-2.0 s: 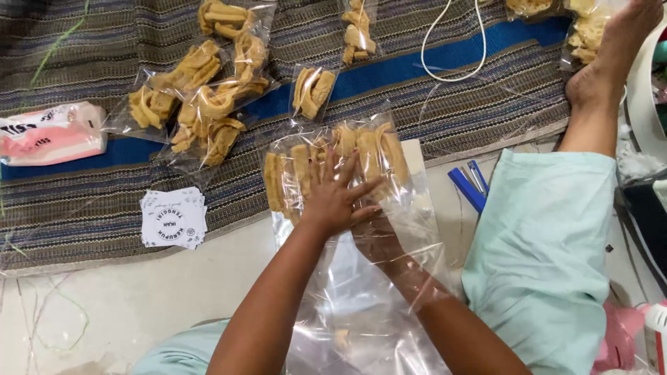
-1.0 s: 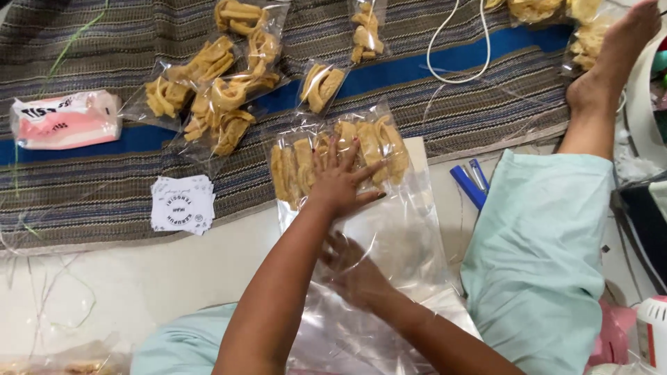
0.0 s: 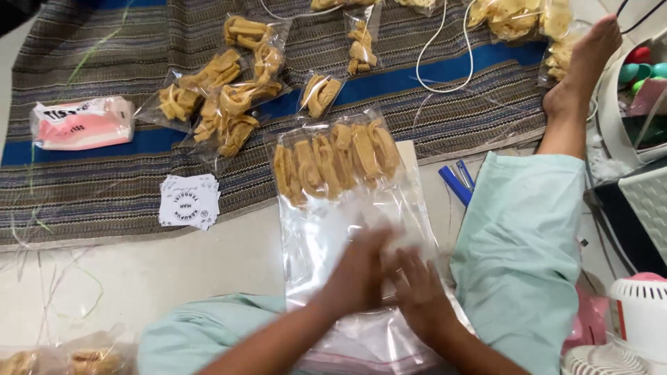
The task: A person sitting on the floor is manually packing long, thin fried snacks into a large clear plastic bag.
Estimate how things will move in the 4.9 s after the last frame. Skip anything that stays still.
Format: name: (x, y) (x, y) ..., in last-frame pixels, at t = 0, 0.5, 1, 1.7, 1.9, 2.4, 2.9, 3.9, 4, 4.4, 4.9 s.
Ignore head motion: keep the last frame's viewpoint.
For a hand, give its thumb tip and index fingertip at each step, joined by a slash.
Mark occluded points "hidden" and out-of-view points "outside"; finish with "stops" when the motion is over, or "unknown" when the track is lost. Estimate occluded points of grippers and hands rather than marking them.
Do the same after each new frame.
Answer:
left hand: (404, 281)/(413, 251) (417, 334)/(391, 296) (396, 314)/(372, 292) (377, 326)/(354, 292) (388, 311)/(364, 282) (398, 336)/(367, 303) (398, 332)/(371, 300) (379, 312)/(369, 286) (385, 315)/(373, 290) (386, 274)/(388, 247) (392, 202)/(388, 195)
right hand: (397, 295)/(389, 263) (385, 257)/(380, 235) (371, 276)/(377, 243) (327, 246)/(323, 233) (325, 234)/(321, 227) (309, 222)/(291, 208) (340, 209)/(334, 199) (369, 301)/(362, 272) (382, 320)/(367, 296) (419, 296)/(423, 245) (422, 297)/(409, 273)

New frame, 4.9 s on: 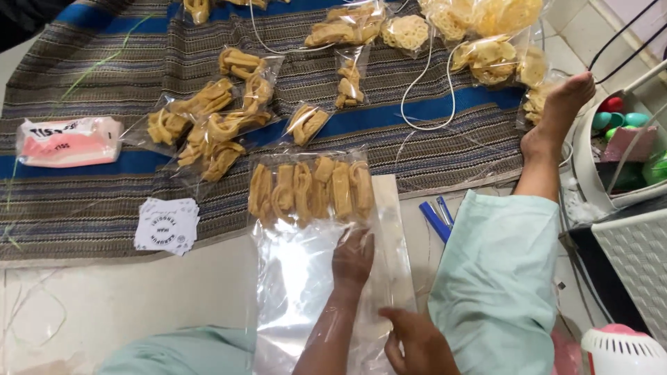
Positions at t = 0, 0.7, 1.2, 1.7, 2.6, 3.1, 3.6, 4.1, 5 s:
large clear plastic bag: (318, 276) (334, 270) (331, 264) (346, 269) (349, 271) (345, 268) (336, 269) (336, 269) (330, 278)
small packet of curled fried snacks: (222, 160) (222, 160) (222, 160) (222, 160) (222, 160) (222, 160) (222, 160) (204, 159) (356, 186)
left hand: (370, 236)/(366, 228) (354, 320)/(341, 281) (331, 340)/(309, 296) (337, 340)/(318, 308) (370, 370)/(329, 329) outside/(346, 357) (197, 277)/(220, 258) (206, 277)/(228, 265) (264, 229)/(253, 221)
right hand: (395, 340)/(383, 314) (420, 327)/(426, 299) (320, 346)/(315, 316) (306, 272)/(303, 259) (575, 84)/(559, 68) (586, 84)/(591, 72) (341, 187)/(314, 204) (232, 167)/(227, 151) (375, 188)/(377, 184)

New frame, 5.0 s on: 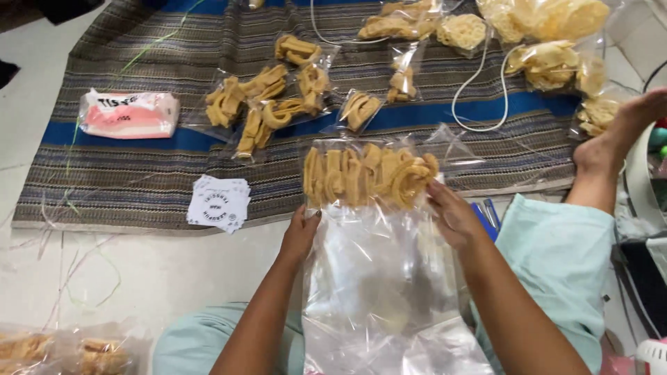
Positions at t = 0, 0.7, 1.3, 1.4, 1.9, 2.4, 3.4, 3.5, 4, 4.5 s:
small packet of curled fried snacks: (415, 179) (475, 354) (390, 374) outside (391, 277) (382, 230) (374, 217) (374, 219) (374, 219) (378, 243)
left hand: (320, 213)/(305, 206) (344, 320)/(374, 293) (389, 300)/(378, 273) (391, 299)/(378, 268) (384, 305)/(384, 273) (397, 314)/(394, 279) (419, 357)/(393, 308) (417, 360)/(395, 311) (412, 348)/(384, 305) (413, 349)/(385, 317)
right hand: (434, 182)/(432, 179) (491, 357)/(464, 337) (394, 367)/(385, 368) outside (391, 284)/(381, 271) (378, 261)/(408, 233) (355, 228)/(368, 214) (353, 228)/(365, 203) (366, 247)/(361, 234) (382, 248)/(388, 253)

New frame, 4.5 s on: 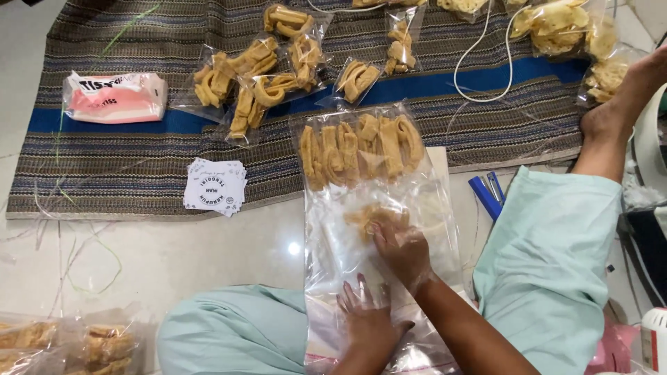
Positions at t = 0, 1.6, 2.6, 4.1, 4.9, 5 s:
large clear plastic bag: (375, 240) (376, 245) (385, 251) (377, 243) stops
small packet of curled fried snacks: (375, 220) (368, 201) (373, 210) stops
small packet of folded fried snacks: (356, 79) (356, 79) (356, 79) (351, 76) (352, 231) (345, 279)
left hand: (411, 322)/(384, 293) (407, 316)/(383, 270) (421, 329)/(392, 297) (283, 214)/(286, 202) (286, 223)/(304, 198) (303, 261)/(324, 221)
right hand: (379, 224)/(385, 230) (372, 210)/(381, 192) (415, 257)/(427, 222) (362, 105)/(361, 83) (416, 257)/(395, 223) (417, 307)/(385, 261)

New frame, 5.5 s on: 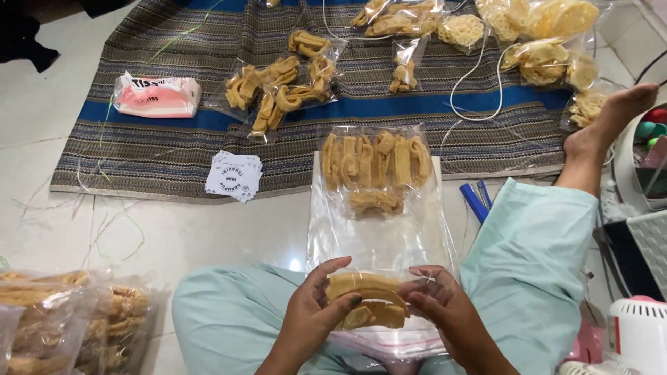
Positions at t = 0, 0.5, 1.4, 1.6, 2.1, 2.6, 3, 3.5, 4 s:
small packet of folded fried snacks: (367, 300) (387, 336) (346, 290) (285, 231) (283, 201) stops
small packet of fried snack strips: (267, 115) (267, 115) (267, 115) (267, 115) (275, 118) (339, 186) (384, 277) (416, 298) (461, 331)
left hand: (357, 302)/(349, 262) (377, 330)/(373, 295) (323, 276)/(324, 263) (266, 224)/(268, 219) (280, 146)/(275, 142) (246, 174)/(278, 165) (303, 236)/(333, 220) (391, 297)/(331, 260) (354, 297)/(362, 258)
right hand: (411, 297)/(410, 273) (437, 354)/(422, 315) (418, 348)/(417, 315) (425, 327)/(429, 292) (509, 194)/(505, 197) (370, 285)/(394, 210) (393, 306)/(394, 282) (442, 336)/(434, 296) (494, 368)/(475, 333)

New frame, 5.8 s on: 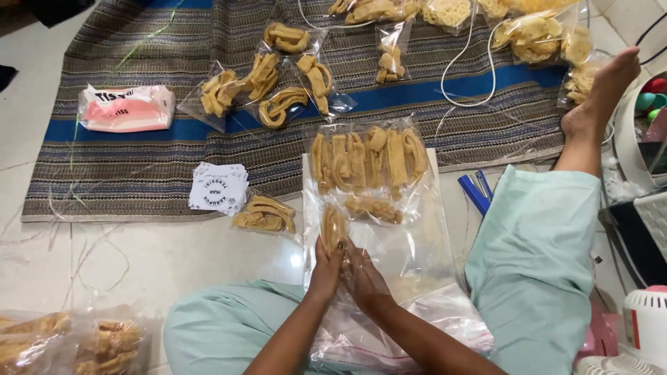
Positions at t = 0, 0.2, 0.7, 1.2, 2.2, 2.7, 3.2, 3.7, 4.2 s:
small packet of curled fried snacks: (372, 208) (372, 208) (372, 208) (373, 197) stops
small packet of folded fried snacks: (265, 216) (265, 216) (265, 216) (265, 216) (265, 216) (265, 216) (265, 216) (239, 224) (421, 272)
left hand: (338, 244)/(318, 234) (337, 245)/(318, 233) (338, 242)/(319, 223) (341, 239)/(317, 222) (347, 237)/(320, 223) (344, 231)/(324, 217) (343, 237)/(323, 219) (276, 238)/(288, 238) (400, 343)/(403, 336)
right hand: (350, 271)/(342, 245) (344, 283)/(345, 252) (354, 286)/(349, 253) (370, 240)/(374, 227) (369, 232)/(375, 202) (353, 264)/(355, 231) (372, 334)/(363, 319) (403, 342)/(388, 325) (410, 312)/(401, 274)

